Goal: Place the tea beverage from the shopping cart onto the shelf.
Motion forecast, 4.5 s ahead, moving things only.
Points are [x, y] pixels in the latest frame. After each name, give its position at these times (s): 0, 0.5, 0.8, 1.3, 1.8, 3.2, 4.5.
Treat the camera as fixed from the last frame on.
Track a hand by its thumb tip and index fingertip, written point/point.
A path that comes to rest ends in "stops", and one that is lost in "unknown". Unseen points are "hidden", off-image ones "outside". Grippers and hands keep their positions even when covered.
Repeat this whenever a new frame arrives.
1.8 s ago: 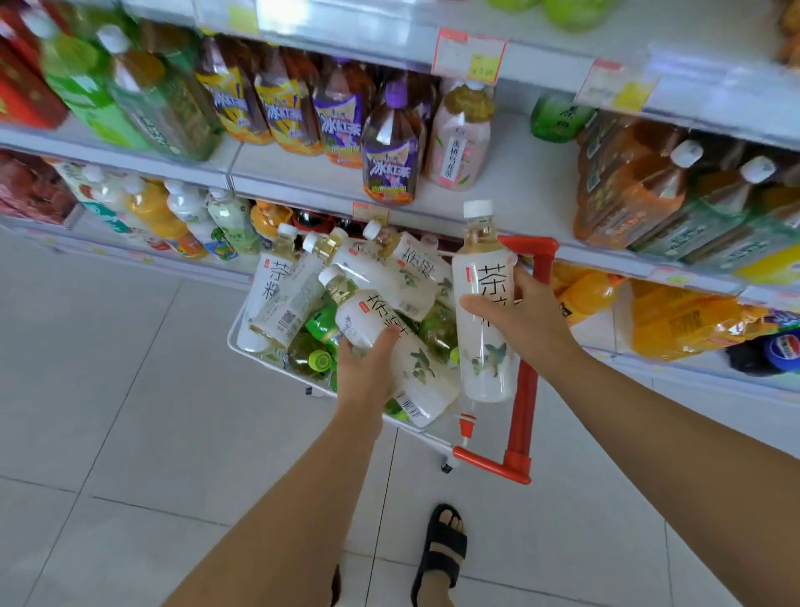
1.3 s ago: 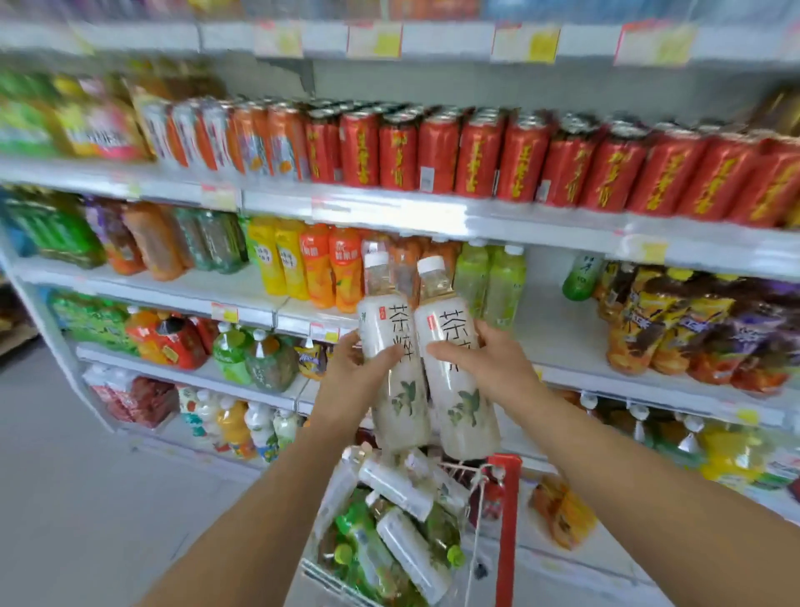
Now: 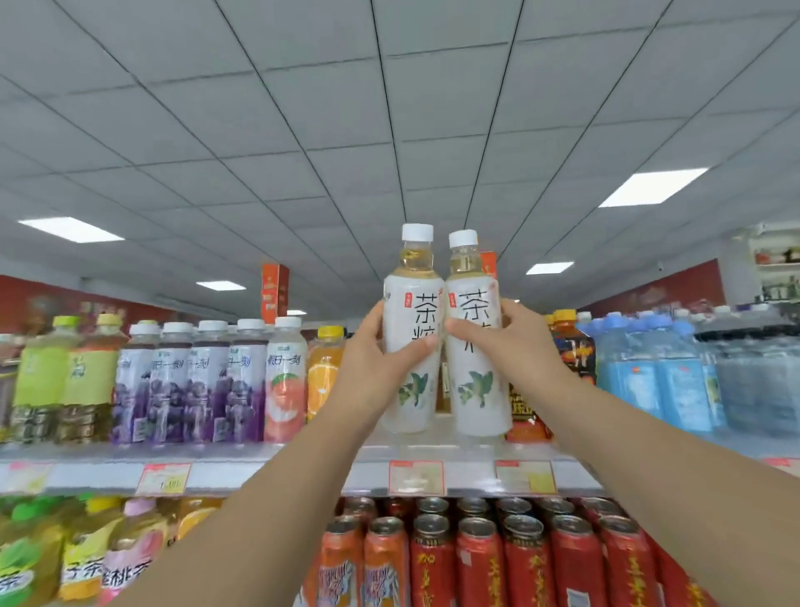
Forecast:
white-label tea bottle: [412, 335] [393, 361] [404, 376] [405, 375] [404, 377] [430, 370] hidden
white-label tea bottle: [475, 338] [441, 368] [447, 374] [445, 372] [452, 370] [465, 362] [465, 362]
left hand: [437, 335]/[419, 298] [403, 356]/[394, 337] [412, 369]/[405, 347] [412, 389]/[388, 347] [410, 398]/[392, 359] [434, 392]/[422, 384] outside
right hand: [447, 321]/[460, 306] [424, 350]/[437, 341] [431, 353]/[448, 346] [453, 405]/[431, 387] [462, 406]/[442, 386] [455, 427]/[490, 437] outside

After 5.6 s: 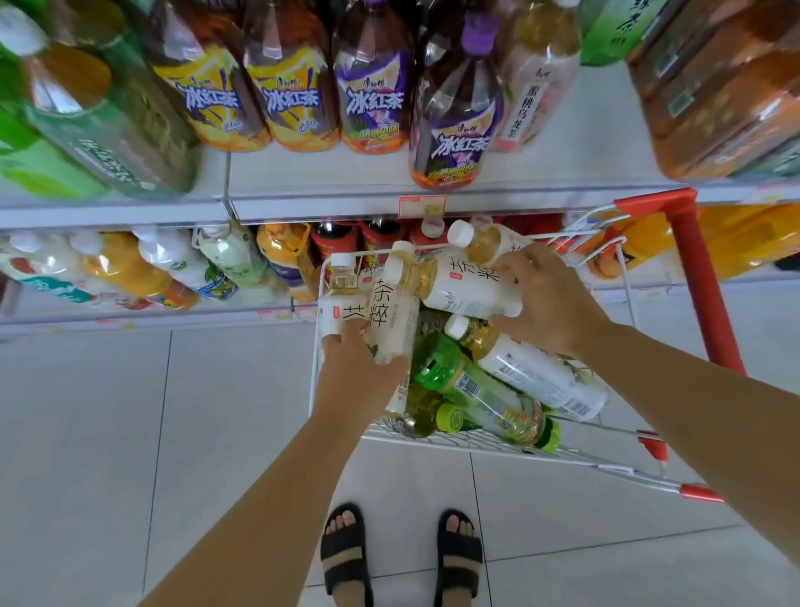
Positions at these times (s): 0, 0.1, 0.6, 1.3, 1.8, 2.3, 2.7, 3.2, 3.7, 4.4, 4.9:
white-label tea bottle: [392, 328] [391, 329] [391, 334] [403, 360] hidden hidden hidden hidden hidden hidden hidden
white-label tea bottle: [460, 287] [458, 286] [474, 286] [550, 335] hidden hidden hidden hidden hidden hidden hidden
left hand: [401, 356]/[365, 319] [401, 354]/[366, 320] [406, 357]/[369, 320] [431, 376]/[411, 345] unknown
right hand: [491, 321]/[495, 266] [484, 319]/[489, 263] [492, 323]/[489, 265] [524, 362]/[551, 337] unknown

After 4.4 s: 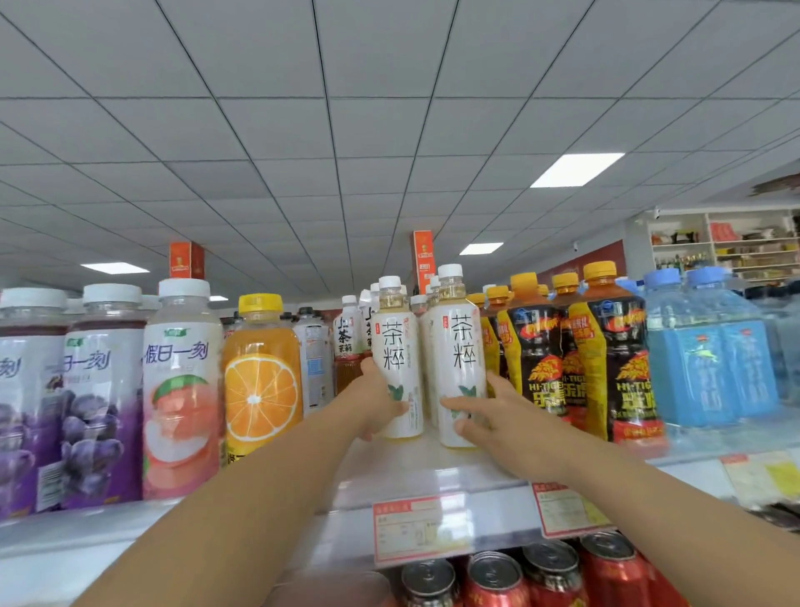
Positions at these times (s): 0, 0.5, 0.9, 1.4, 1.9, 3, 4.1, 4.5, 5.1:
white-label tea bottle: hidden hidden hidden hidden hidden hidden outside outside [367, 403]
left hand: [406, 406]/[376, 376] [419, 401]/[386, 372] [415, 390]/[381, 350] [501, 525]/[517, 495] outside unknown
right hand: [451, 416]/[434, 393] [450, 418]/[438, 394] [457, 410]/[444, 391] [544, 557]/[529, 547] outside unknown

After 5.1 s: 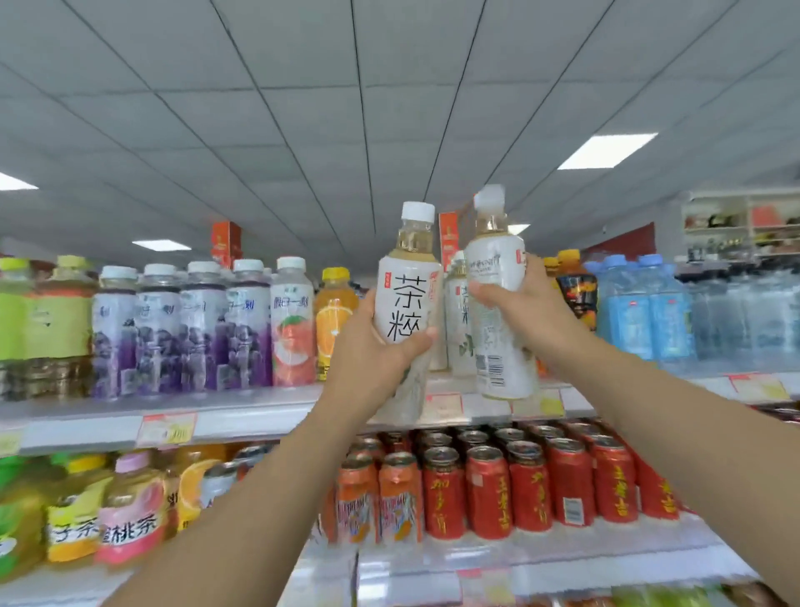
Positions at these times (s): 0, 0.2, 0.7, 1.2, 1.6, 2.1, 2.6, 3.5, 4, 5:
white-label tea bottle: [406, 315] [384, 298] [403, 287] [409, 311] [412, 313] [428, 316] [429, 316] [428, 294] stops
white-label tea bottle: [499, 298] [458, 286] [452, 302] [475, 309] [470, 309] [473, 310] [471, 312] [476, 291] stops
left hand: [432, 330]/[409, 295] [416, 311]/[394, 274] [432, 304]/[409, 269] [430, 310]/[414, 292] [421, 350]/[408, 309] [432, 347]/[416, 326] [433, 347]/[419, 322] [498, 519]/[513, 511] outside outside
right hand: [465, 281]/[487, 258] [447, 278]/[473, 250] [435, 302]/[469, 266] [471, 322]/[478, 282] [457, 336]/[479, 286] [460, 341]/[479, 308] [456, 340]/[479, 307] [524, 529]/[515, 518] outside outside

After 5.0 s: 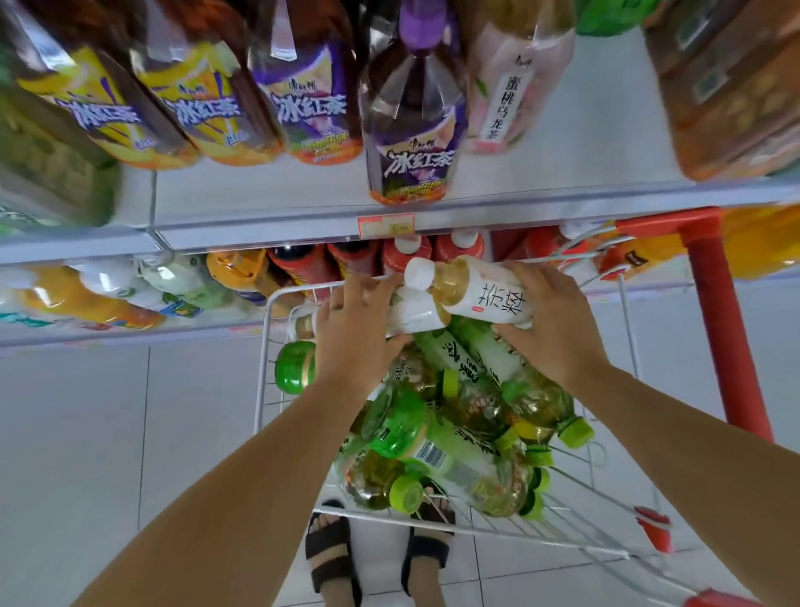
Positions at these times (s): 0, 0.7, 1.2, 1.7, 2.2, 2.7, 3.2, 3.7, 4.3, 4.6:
white-label tea bottle: [381, 314] [363, 372] [355, 375] [335, 402] hidden hidden hidden hidden hidden hidden
white-label tea bottle: [485, 292] [448, 361] [434, 367] [426, 352] hidden hidden hidden hidden hidden hidden
left hand: [407, 330]/[390, 271] [330, 398]/[378, 339] [365, 362]/[362, 373] [349, 441]/[345, 394] unknown
right hand: [498, 331]/[507, 265] [422, 388]/[447, 367] [408, 396]/[433, 375] [375, 403]/[410, 338] unknown

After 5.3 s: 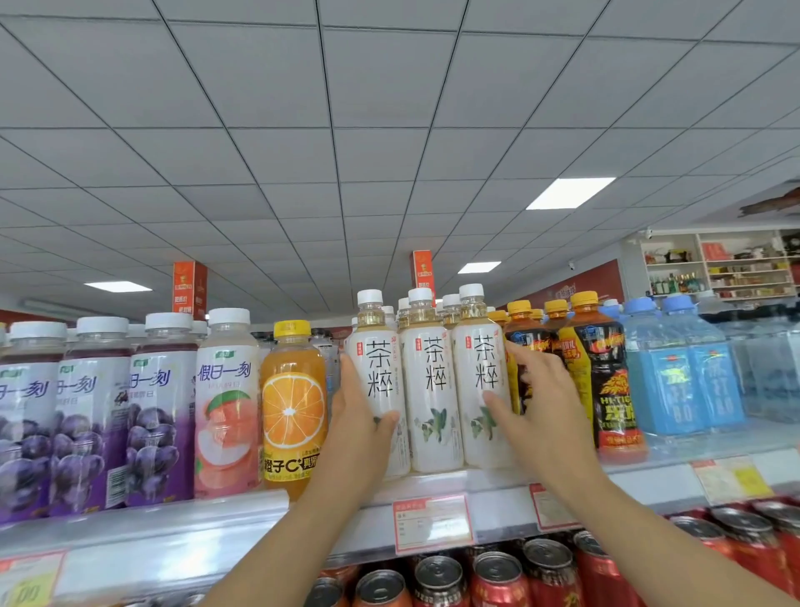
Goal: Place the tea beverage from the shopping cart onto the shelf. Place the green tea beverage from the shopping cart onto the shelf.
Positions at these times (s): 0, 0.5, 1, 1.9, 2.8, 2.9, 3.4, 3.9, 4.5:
white-label tea bottle: [481, 379] [463, 373] [463, 373] hidden hidden hidden hidden hidden hidden
white-label tea bottle: [376, 388] [358, 380] [358, 380] hidden hidden hidden hidden hidden hidden
left hand: [397, 413]/[358, 346] [407, 432]/[395, 364] outside unknown
right hand: [481, 391]/[502, 334] [495, 425]/[503, 376] outside unknown

